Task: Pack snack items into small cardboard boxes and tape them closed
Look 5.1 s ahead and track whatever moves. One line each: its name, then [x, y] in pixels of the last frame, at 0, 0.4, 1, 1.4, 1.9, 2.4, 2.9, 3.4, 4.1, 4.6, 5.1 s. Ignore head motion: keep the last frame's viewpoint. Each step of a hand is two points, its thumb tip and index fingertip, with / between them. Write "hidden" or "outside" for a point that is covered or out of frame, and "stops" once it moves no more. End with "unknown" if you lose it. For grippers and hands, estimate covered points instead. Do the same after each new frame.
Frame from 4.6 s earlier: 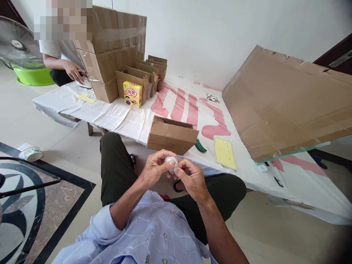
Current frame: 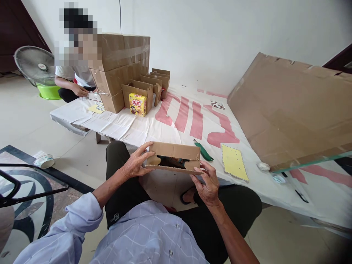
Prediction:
small open cardboard box: [173, 158] [173, 157] [174, 157] [174, 156] [177, 152] [175, 151] [174, 152] [174, 151] [174, 148] [173, 138] [172, 124]
blue and white snack bag: [172, 161] [172, 160] [172, 159] [173, 158] [174, 155] [175, 152] [174, 154] [168, 153] [167, 153] [214, 110] [203, 157]
left hand: [153, 168]/[155, 155] [154, 168]/[155, 153] [155, 167]/[155, 148] [155, 169]/[153, 149] [155, 158]/[157, 140] [155, 160]/[166, 136] [154, 164]/[165, 141] [155, 166]/[162, 139] [157, 166]/[156, 131] [157, 149]/[156, 121] [160, 130]/[155, 111]
right hand: [193, 173]/[193, 167] [192, 172]/[193, 167] [192, 172]/[193, 168] [193, 170]/[194, 168] [196, 161]/[198, 161] [200, 161]/[193, 163] [190, 168]/[191, 159] [178, 156]/[178, 154] [172, 151]/[171, 151] [224, 107]/[218, 110] [209, 149]/[209, 154]

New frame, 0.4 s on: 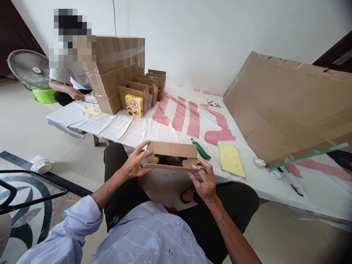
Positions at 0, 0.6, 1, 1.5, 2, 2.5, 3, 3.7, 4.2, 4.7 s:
small open cardboard box: [171, 157] [171, 157] [172, 156] [174, 151] [173, 150] [171, 151] [171, 151] [172, 148] [170, 138] [169, 124]
blue and white snack bag: [169, 160] [170, 159] [171, 158] [172, 155] [172, 152] [171, 154] [165, 153] [165, 153] [208, 109] [200, 156]
left hand: [152, 168]/[153, 153] [153, 168]/[152, 148] [154, 169]/[150, 150] [153, 158]/[155, 141] [153, 160]/[163, 136] [152, 164]/[163, 141] [153, 167]/[160, 139] [155, 166]/[153, 132] [155, 149]/[153, 122] [157, 131]/[152, 112]
right hand: [190, 171]/[191, 166] [190, 171]/[190, 166] [191, 169]/[191, 167] [193, 160]/[195, 160] [197, 160]/[190, 162] [188, 167]/[188, 158] [176, 156]/[176, 154] [170, 150]/[169, 151] [217, 106]/[212, 109] [205, 148]/[205, 152]

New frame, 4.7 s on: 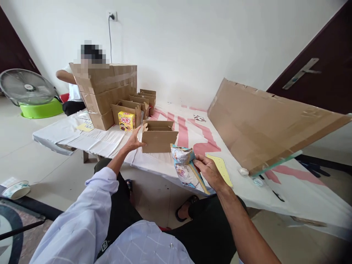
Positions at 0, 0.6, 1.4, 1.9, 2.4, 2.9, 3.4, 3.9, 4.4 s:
small open cardboard box: [158, 138] [159, 138] [160, 138] [175, 138] stops
blue and white snack bag: [186, 167] [159, 186] [162, 176] [168, 174] [157, 171] [156, 165] [159, 146] [151, 146] [151, 147]
left hand: [147, 145]/[142, 127] [151, 171]/[150, 170] [148, 146]/[144, 141] [155, 160]/[156, 162] [149, 168]/[147, 169] [145, 162]/[144, 164] [141, 143]/[143, 146] stops
right hand: [190, 160]/[191, 163] [175, 176]/[165, 180] [174, 180]/[171, 179] [180, 180]/[177, 178] [167, 175]/[167, 172] [169, 168]/[168, 165] [174, 150]/[171, 145] [162, 148]/[162, 146] [161, 149]/[161, 149]

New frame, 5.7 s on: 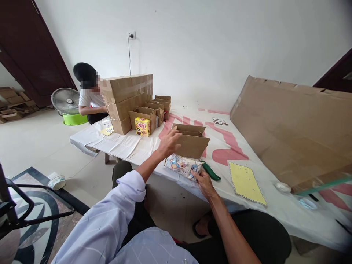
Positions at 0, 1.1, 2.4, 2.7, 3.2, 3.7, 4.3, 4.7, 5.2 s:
small open cardboard box: [190, 142] [139, 132] [132, 130] [134, 127] [136, 126] [144, 121] [148, 118] stops
blue and white snack bag: [183, 166] [183, 166] [180, 159] [179, 156] [177, 154] [180, 154] stops
left hand: [178, 145]/[182, 136] [132, 130]/[134, 131] [146, 146]/[130, 135] [144, 143]/[129, 132] [143, 141]/[130, 131] [150, 134]/[138, 125] [155, 128]/[144, 121] [155, 127]/[145, 120] [162, 129]/[161, 128]
right hand: [189, 171]/[189, 169] [188, 171]/[190, 169] [186, 166]/[188, 163] [185, 162]/[187, 160] [184, 160]/[184, 160] stops

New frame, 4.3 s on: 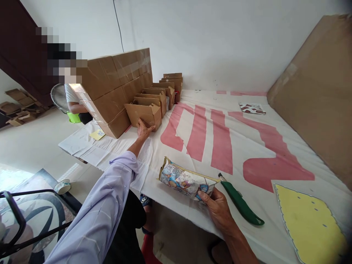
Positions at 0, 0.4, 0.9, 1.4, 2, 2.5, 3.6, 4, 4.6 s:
blue and white snack bag: [187, 181] [186, 180] [186, 181] [186, 185] [144, 131] [143, 128] stops
left hand: [154, 127]/[139, 118] [155, 125]/[141, 116] [161, 131]/[160, 130] [173, 173]/[177, 175] [136, 127]/[140, 127] [147, 137]/[147, 132] [126, 171]/[125, 167] [124, 176]/[122, 174] [143, 177]/[144, 173]
right hand: [199, 190]/[195, 184] [198, 190]/[195, 184] [194, 190]/[193, 183] [190, 192]/[190, 186] [192, 189]/[189, 182] [192, 189]/[189, 184] [214, 216]/[209, 214] [242, 224]/[236, 216] [262, 218]/[268, 209]

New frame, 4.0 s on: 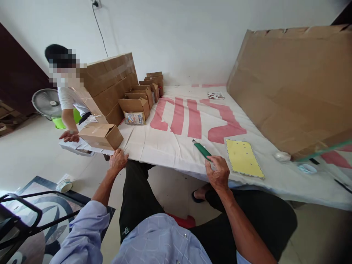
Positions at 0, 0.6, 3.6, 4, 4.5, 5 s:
left hand: [127, 154]/[125, 155] [142, 151]/[142, 150] unknown
right hand: [206, 159]/[203, 158] [219, 158]/[223, 153] [253, 176]/[252, 170] [235, 163]/[235, 158] [208, 165]/[203, 158] [204, 153]/[202, 153]

